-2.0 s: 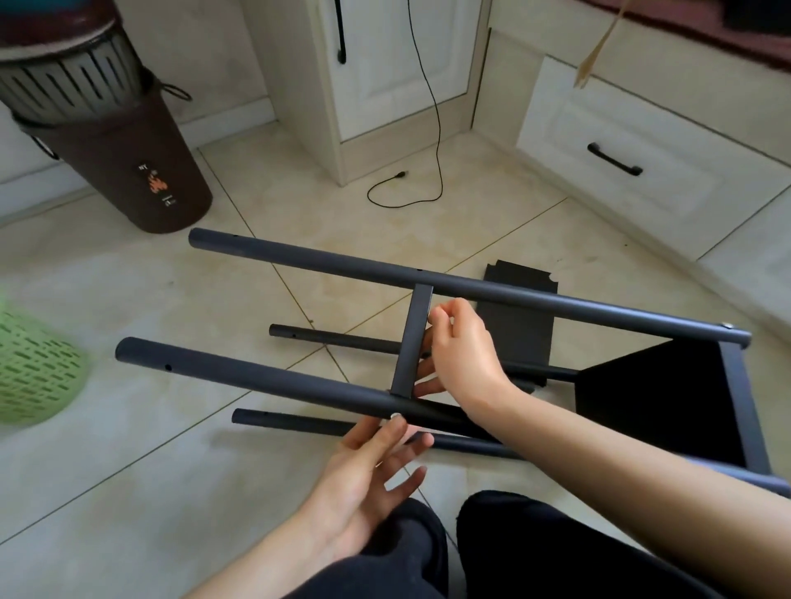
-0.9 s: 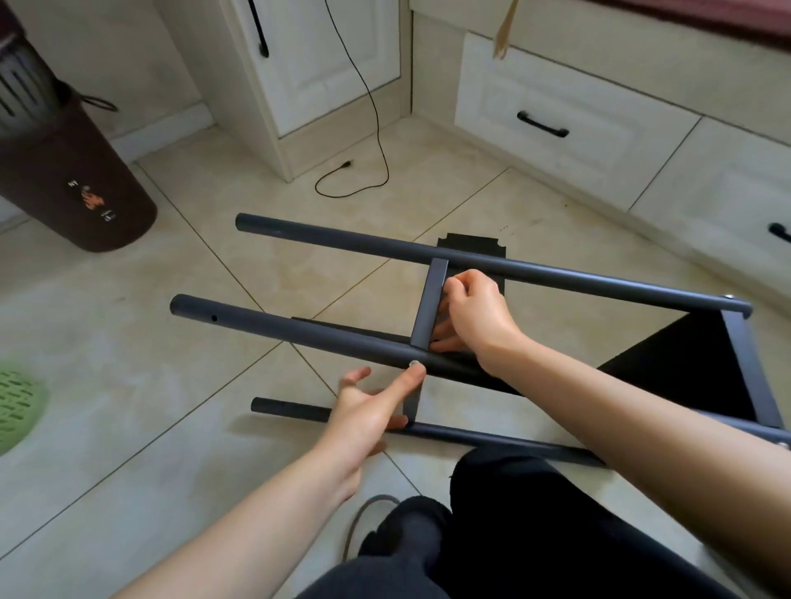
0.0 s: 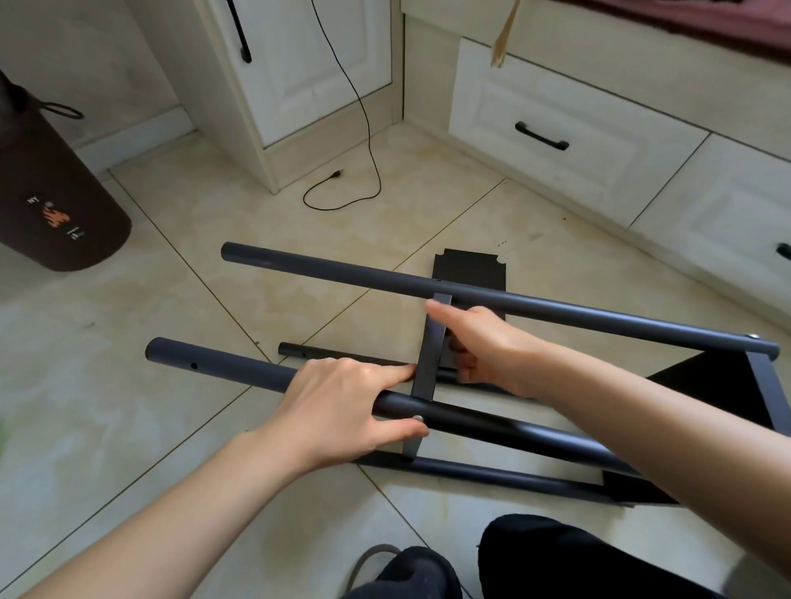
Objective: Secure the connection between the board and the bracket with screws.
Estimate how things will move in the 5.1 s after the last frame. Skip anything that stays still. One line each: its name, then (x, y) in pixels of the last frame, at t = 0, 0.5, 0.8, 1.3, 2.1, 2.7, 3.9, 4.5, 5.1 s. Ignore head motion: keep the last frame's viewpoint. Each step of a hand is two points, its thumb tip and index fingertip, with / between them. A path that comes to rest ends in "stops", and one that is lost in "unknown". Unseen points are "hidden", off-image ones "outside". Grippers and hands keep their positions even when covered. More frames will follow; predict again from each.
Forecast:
left hand: (430, 424)/(427, 355) (424, 433)/(405, 390) (433, 429)/(437, 322) (442, 426)/(447, 349) (435, 434)/(450, 286) (435, 433)/(455, 304) stops
right hand: (425, 311)/(433, 332) (407, 349)/(427, 346) (417, 319)/(440, 343) (457, 283)/(486, 296) (463, 286)/(479, 295) (484, 371)/(451, 376) (447, 371)/(441, 370) (428, 388)/(433, 402) (426, 393)/(436, 406)

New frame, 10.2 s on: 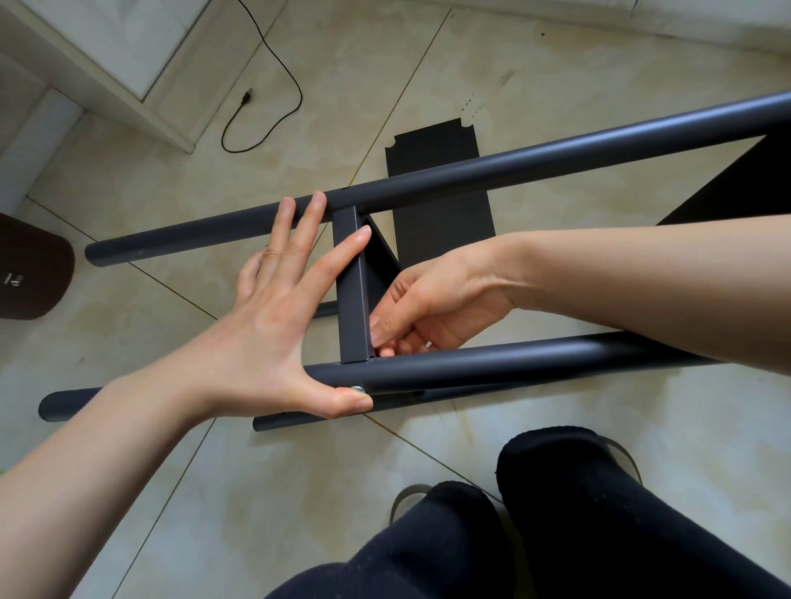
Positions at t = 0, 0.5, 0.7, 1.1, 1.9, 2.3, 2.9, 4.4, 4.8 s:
black metal shelf rack: (391, 306) (389, 306) (390, 306) (390, 305) (391, 305) (391, 304) (392, 304) (395, 303) (403, 320)
left hand: (372, 402)/(372, 228) (371, 404)/(374, 229) (371, 402)/(374, 228) (371, 404)/(374, 229) (372, 404)/(374, 227) (372, 404)/(374, 227) (373, 403)/(376, 225) (371, 399)/(374, 226) (373, 392)/(354, 246)
right hand: (368, 345)/(380, 357) (369, 343)/(385, 354) (363, 347)/(370, 361) (366, 343)/(380, 357) (364, 344)/(380, 357) (365, 344)/(376, 354) (365, 339)/(384, 353) (371, 341)/(381, 355) (399, 287)/(407, 310)

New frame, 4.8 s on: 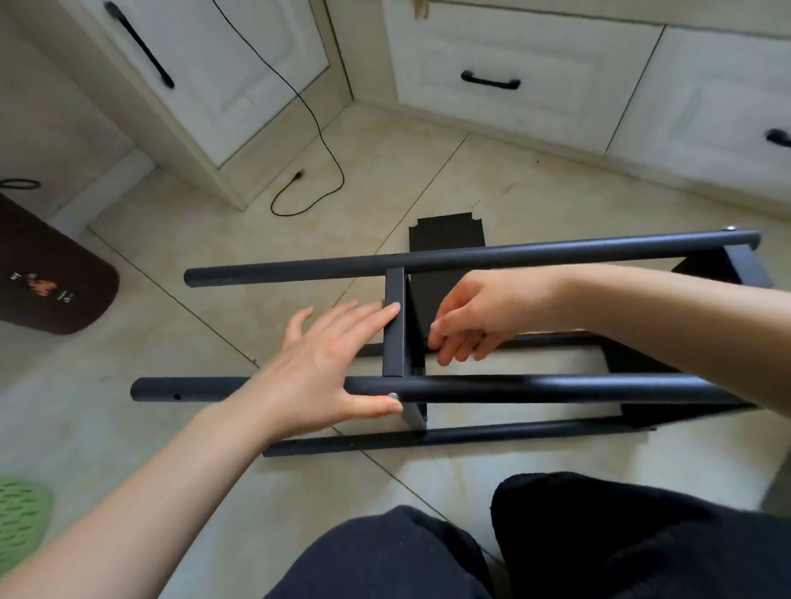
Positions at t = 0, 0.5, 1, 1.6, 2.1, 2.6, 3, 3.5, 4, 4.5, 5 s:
black metal shelf rack: (430, 351) (433, 350) (427, 348) (456, 282) (775, 55) outside outside outside (768, 212) (789, 202) outside
left hand: (403, 403)/(399, 295) (357, 397)/(345, 359) (322, 376)/(341, 391) (338, 273)/(347, 270) outside outside (701, 180)/(756, 118) (627, 254)/(639, 215) (596, 311)/(617, 282) (610, 341)/(609, 249) (617, 346)/(611, 251)
right hand: (427, 328)/(430, 347) (460, 256)/(468, 246) (441, 254)/(455, 259) (526, 176)/(521, 180) outside outside (764, 387)/outside outside/(786, 336) (790, 302)/(760, 274) outside outside

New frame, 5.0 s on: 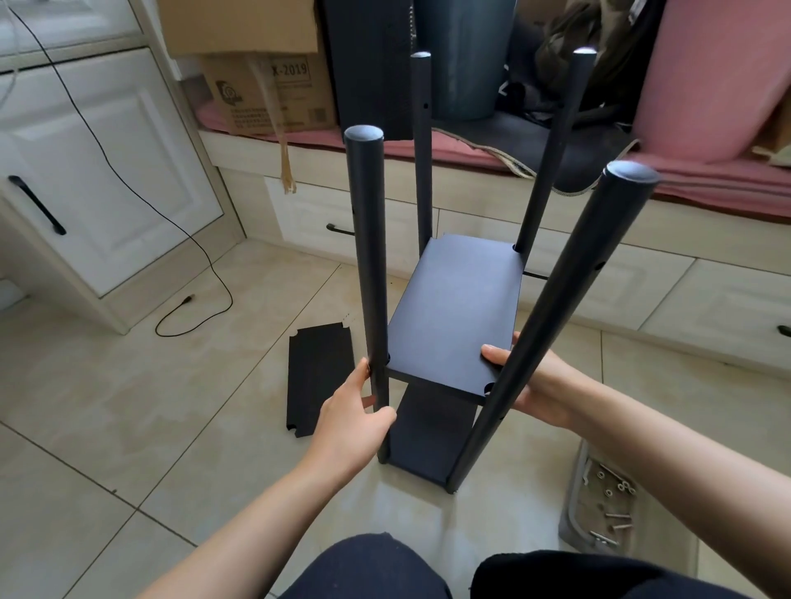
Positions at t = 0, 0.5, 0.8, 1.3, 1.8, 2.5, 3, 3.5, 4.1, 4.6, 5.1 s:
black metal shelf rack: (455, 315) (455, 317) (458, 317) (457, 315) (455, 316) (468, 311) (467, 312) (465, 308) (471, 311) (485, 311) (499, 321)
left hand: (383, 409)/(378, 349) (466, 409)/(462, 428) (481, 397)/(456, 390) (469, 419)/(474, 352) (460, 394)/(474, 349) (505, 404)/(486, 349) (512, 408)/(494, 353) (498, 403)/(482, 396) (486, 368)/(506, 367) (502, 366)/(517, 364) (505, 371)/(531, 371)
right hand: (479, 354)/(476, 335) (481, 359)/(481, 352) (487, 357)/(492, 353) (489, 363)/(484, 348) (489, 402)/(494, 328) (521, 399)/(505, 332) (506, 347)/(495, 353) (497, 353)/(499, 341) (518, 349)/(513, 344) (611, 483)/(600, 482) (579, 521)/(578, 519)

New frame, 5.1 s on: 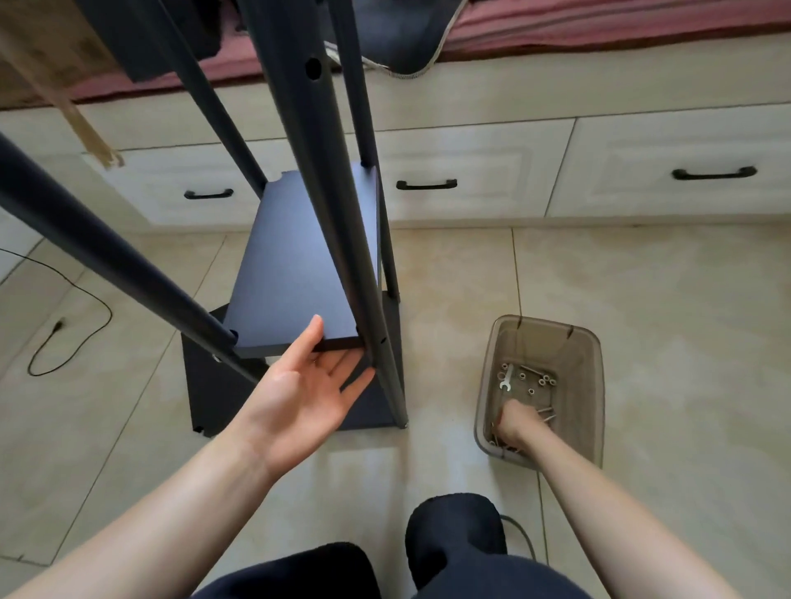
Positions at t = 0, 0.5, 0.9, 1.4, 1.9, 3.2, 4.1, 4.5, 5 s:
black metal shelf rack: (303, 262) (303, 262) (299, 257) (297, 253) stops
silver screw: hidden hidden (452, 364) (404, 343) (399, 341) (390, 341) (394, 338) (391, 336) (388, 331)
left hand: (328, 320)/(362, 310) (335, 319)/(358, 304) (330, 315)/(356, 308) (328, 310)/(365, 306) (326, 308)/(359, 301) (320, 308)/(356, 299) (322, 307)/(357, 298) (321, 306)/(360, 298) (338, 312)/(360, 304)
right hand: (502, 429)/(505, 426) (498, 422)/(509, 429) (458, 372)/(460, 382) (411, 344)/(412, 356) (405, 343)/(406, 357) (399, 351)/(401, 350) (401, 348)/(402, 345) (396, 344)/(400, 340) (388, 337)/(388, 320)

